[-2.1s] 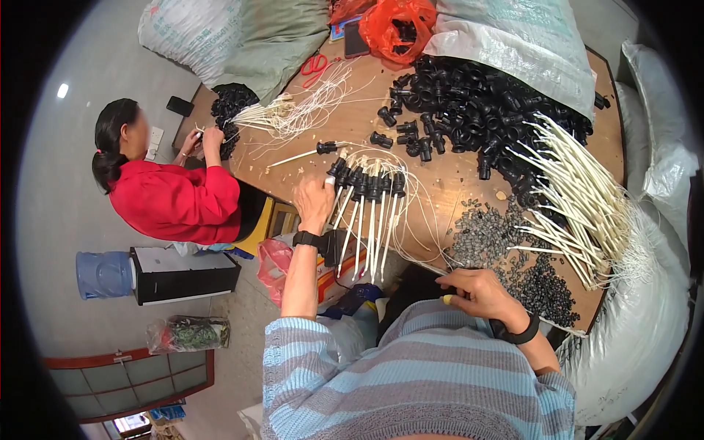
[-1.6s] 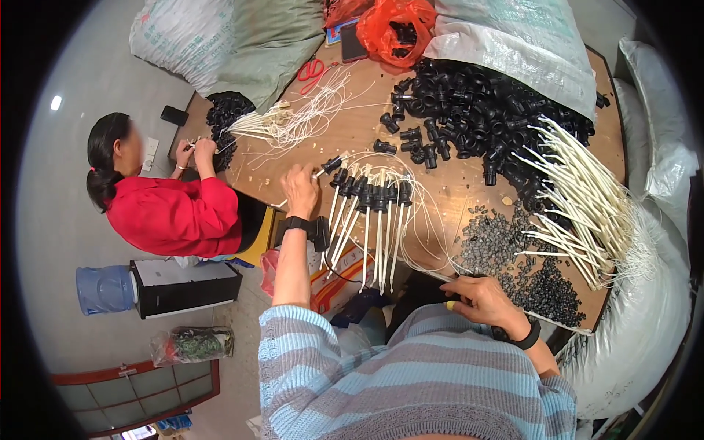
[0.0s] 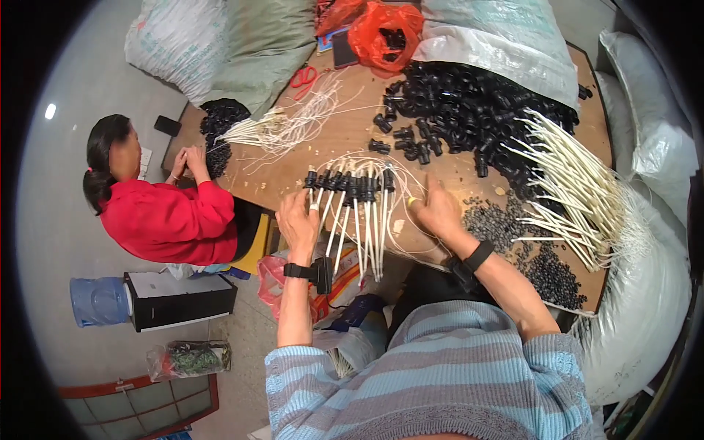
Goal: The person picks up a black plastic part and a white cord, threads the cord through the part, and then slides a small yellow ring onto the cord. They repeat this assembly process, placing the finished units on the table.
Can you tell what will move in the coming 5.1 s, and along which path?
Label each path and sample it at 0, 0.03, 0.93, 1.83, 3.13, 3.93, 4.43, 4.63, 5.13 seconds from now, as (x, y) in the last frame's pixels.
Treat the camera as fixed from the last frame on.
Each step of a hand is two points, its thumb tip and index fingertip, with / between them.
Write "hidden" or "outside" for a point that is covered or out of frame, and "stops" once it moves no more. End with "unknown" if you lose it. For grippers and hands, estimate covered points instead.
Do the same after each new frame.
black plastic socket: hidden hidden (473, 187) (471, 211) (475, 232) (487, 241) (492, 248) stops
white sleeved cord: hidden hidden (529, 236) (496, 228) (498, 224) (489, 248) (457, 265) (467, 249) (461, 254)
left hand: (309, 208)/(305, 191) (314, 206)/(312, 188) (467, 190)/(478, 177) (459, 214)/(475, 203) (467, 239)/(481, 224) (484, 252)/(500, 237) (470, 232)/(481, 224) (455, 206)/(465, 199) (448, 206)/(458, 199)
right hand: (414, 201)/(430, 175) (416, 207)/(428, 182) (552, 246)/(555, 243) (517, 251)/(519, 249) (507, 244)/(505, 236) (497, 259)/(492, 244) (499, 252)/(496, 245) (505, 250)/(503, 243) (504, 248)/(501, 249)

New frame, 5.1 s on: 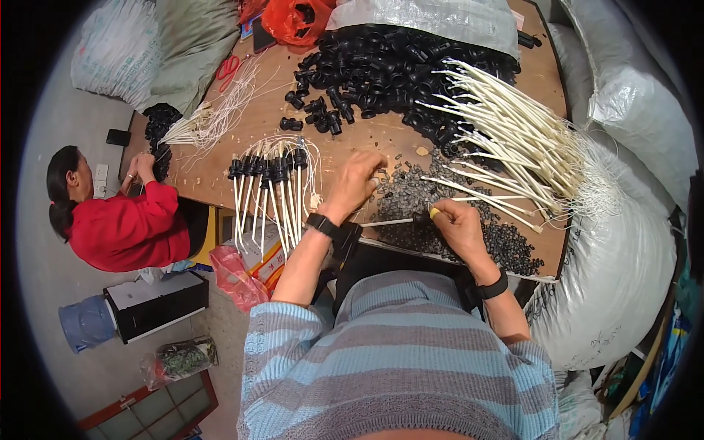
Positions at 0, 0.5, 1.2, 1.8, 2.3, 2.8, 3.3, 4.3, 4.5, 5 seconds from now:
black plastic socket: (421, 219) (420, 213) (418, 205) (427, 213) (421, 211) (431, 231) (385, 205) (299, 159) stops
white sleeved cord: (387, 222) (362, 214) (357, 193) (350, 220) (344, 217) (344, 211) (334, 222) (298, 195) stops
black plastic socket: hidden hidden hidden hidden hidden hidden hidden (334, 124) (363, 134) (381, 172)
white sleeved cord: hidden hidden hidden hidden hidden hidden hidden (461, 186) (464, 194) (413, 187)
left hand: (371, 174)/(380, 165) (432, 206)/(440, 203) (415, 201)/(421, 194) (417, 220)/(433, 200) (414, 214)/(424, 200) (412, 239)/(422, 224) (401, 240)/(406, 230) (331, 130)/(330, 109) (355, 142)/(355, 123) (384, 176)/(387, 168)
right hand: (435, 212)/(433, 213) (434, 203)/(429, 201) (430, 206)/(431, 204) (447, 214)/(443, 202) (445, 223)/(433, 201) (431, 238)/(439, 240) (415, 241)/(421, 242) (488, 200)/(489, 187) (501, 209)/(504, 202) (452, 214)/(445, 200)

